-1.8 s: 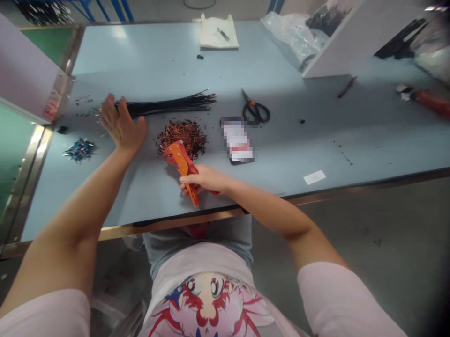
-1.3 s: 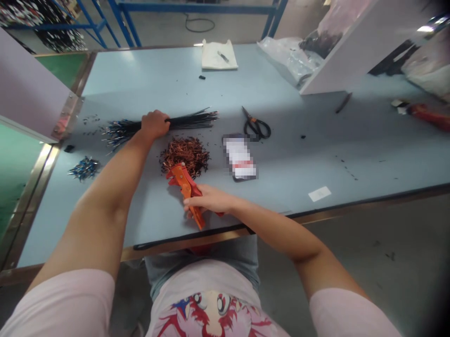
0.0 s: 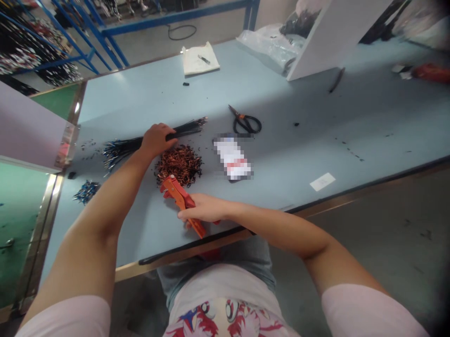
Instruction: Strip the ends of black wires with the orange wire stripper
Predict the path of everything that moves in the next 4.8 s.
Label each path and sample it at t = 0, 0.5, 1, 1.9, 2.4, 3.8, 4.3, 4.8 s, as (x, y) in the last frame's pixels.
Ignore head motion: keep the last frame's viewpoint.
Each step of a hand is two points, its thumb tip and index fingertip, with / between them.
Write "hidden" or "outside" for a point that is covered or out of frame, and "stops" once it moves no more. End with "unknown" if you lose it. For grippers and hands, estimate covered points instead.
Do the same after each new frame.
left hand: (174, 138)/(174, 133) (170, 131)/(173, 130) (176, 133)/(175, 136) (177, 131)/(178, 132) (175, 128)/(177, 127) (180, 131)/(180, 132) (179, 127)/(182, 127) (184, 124)/(188, 124)
right hand: (176, 218)/(183, 213) (176, 219)/(181, 214) (178, 222)/(184, 214) (179, 221)/(187, 215) (179, 221)/(188, 215) (180, 223)/(191, 220) stops

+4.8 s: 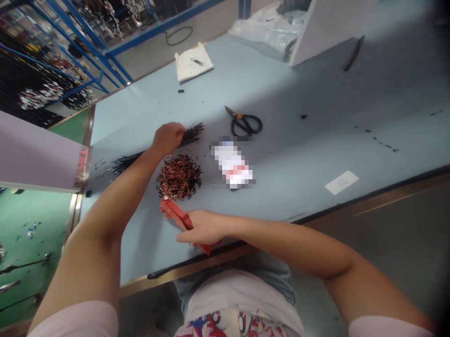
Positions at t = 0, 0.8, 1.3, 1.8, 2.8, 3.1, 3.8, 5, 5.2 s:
orange wire stripper: (181, 218) (180, 229) stops
bundle of black wires: (157, 148) (155, 153) (150, 157) (158, 153) (129, 171) (129, 171) (130, 170) (144, 160) (143, 160)
single black wire: hidden hidden hidden (202, 127) (207, 62) (127, 224) (111, 247) (106, 243) (104, 244)
left hand: (181, 134)/(185, 133) (182, 139)/(186, 138) (183, 144)/(187, 144) (165, 149)/(167, 145) (152, 165)/(137, 149) (156, 220)/(143, 216) (129, 224)/(132, 218) (118, 224)/(119, 221) (116, 226)/(116, 223)
right hand: (178, 242)/(190, 238) (186, 217)/(185, 204) (189, 144)/(190, 142) (212, 121)/(215, 123) (313, 3)/outside (182, 202)/(186, 189) (154, 160)/(157, 160) (144, 157)/(144, 155) (151, 161)/(151, 160)

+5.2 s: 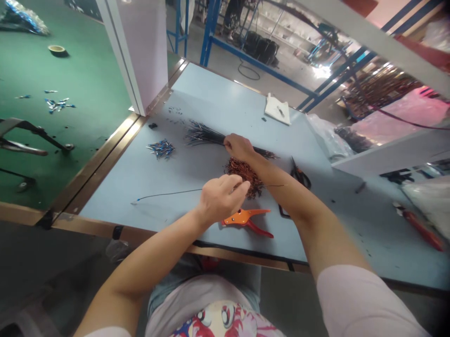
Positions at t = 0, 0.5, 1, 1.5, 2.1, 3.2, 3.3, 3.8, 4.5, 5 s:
single black wire: (204, 189) (208, 190) (211, 190) (209, 190) (207, 191) (204, 194) (203, 194) (197, 186) (191, 187) (218, 253)
pair of black wires: hidden hidden hidden hidden (240, 77) (277, 91) (277, 93) (266, 94) (239, 148) (251, 248)
left hand: (244, 186)/(249, 184) (245, 189)/(251, 187) (246, 190)/(252, 189) (245, 189)/(251, 188) (245, 190)/(250, 191) (247, 195)/(256, 198) (248, 195)/(255, 198) (243, 182)/(242, 184) (212, 174)/(223, 164) (225, 251)/(228, 240)
right hand: (228, 145)/(224, 144) (213, 145)/(209, 145) (201, 146)/(199, 146) (204, 142)/(198, 141) (241, 66)/(240, 62) (267, 70)/(266, 68) (265, 72)/(265, 69) (253, 84)/(248, 81) (350, 157)/(343, 167) (279, 261)/(261, 237)

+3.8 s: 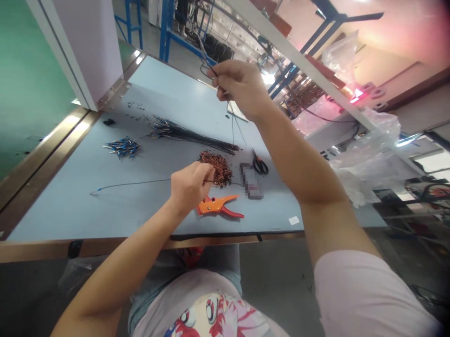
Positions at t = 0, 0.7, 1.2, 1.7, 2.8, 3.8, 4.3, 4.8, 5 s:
single black wire: (169, 180) (160, 174) (195, 234) (181, 239) (180, 235) (171, 228) (150, 199) (181, 24) (227, 82)
pair of black wires: (224, 91) (203, 135) (223, 222) (214, 225) (209, 222) (191, 216) (241, 180) (277, 148) (306, 142)
left hand: (212, 170)/(212, 173) (180, 160)/(190, 151) (201, 230)/(203, 221) (184, 235)/(184, 226) (187, 234)/(179, 220) (186, 218)/(182, 208) (178, 165)/(186, 159) (201, 36)/(205, 56) (238, 97)/(236, 105)
right hand: (212, 81)/(207, 78) (281, 135)/(277, 143) (244, 225)/(230, 211) (242, 233)/(226, 221) (229, 225)/(218, 217) (226, 235)/(220, 236) (269, 178)/(258, 174) (285, 181)/(277, 177) (289, 173)/(280, 170)

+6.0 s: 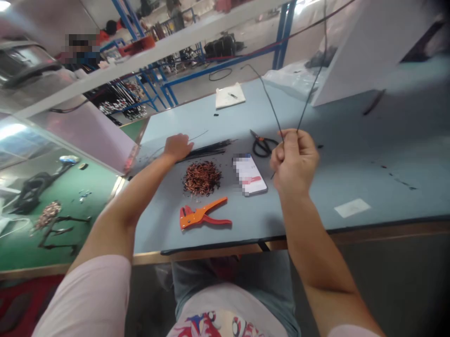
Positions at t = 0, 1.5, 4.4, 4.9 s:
bundle of black wires: (200, 151) (181, 159) (181, 159) (185, 158)
single black wire: (176, 147) (154, 175) (166, 168) (167, 169)
pair of black wires: (290, 133) (197, 141) hidden hidden
left hand: (193, 144)/(186, 144) (149, 175)/(154, 171) (164, 170)/(167, 170) (167, 169)/(160, 162)
right hand: (290, 127)/(279, 138) (207, 141)/(208, 144) unknown

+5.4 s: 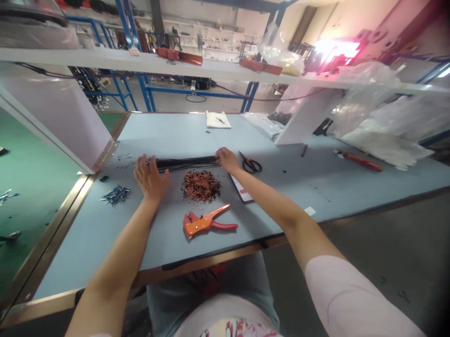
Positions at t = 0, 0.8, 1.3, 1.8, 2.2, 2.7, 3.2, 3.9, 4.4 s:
single black wire: (162, 170) (157, 191) (143, 195) (144, 194) stops
left hand: (167, 170)/(155, 158) (176, 184)/(171, 189) (164, 181)/(163, 184) (165, 182)/(165, 184) (165, 182)/(165, 184) (167, 182)/(167, 185) stops
right hand: (213, 155)/(212, 155) (210, 170)/(210, 164) (212, 173)/(212, 167) (208, 172)/(209, 166) (196, 175)/(196, 169) (201, 173)/(201, 167) (202, 174)/(203, 168) (206, 171)/(206, 166) (202, 170)/(202, 164)

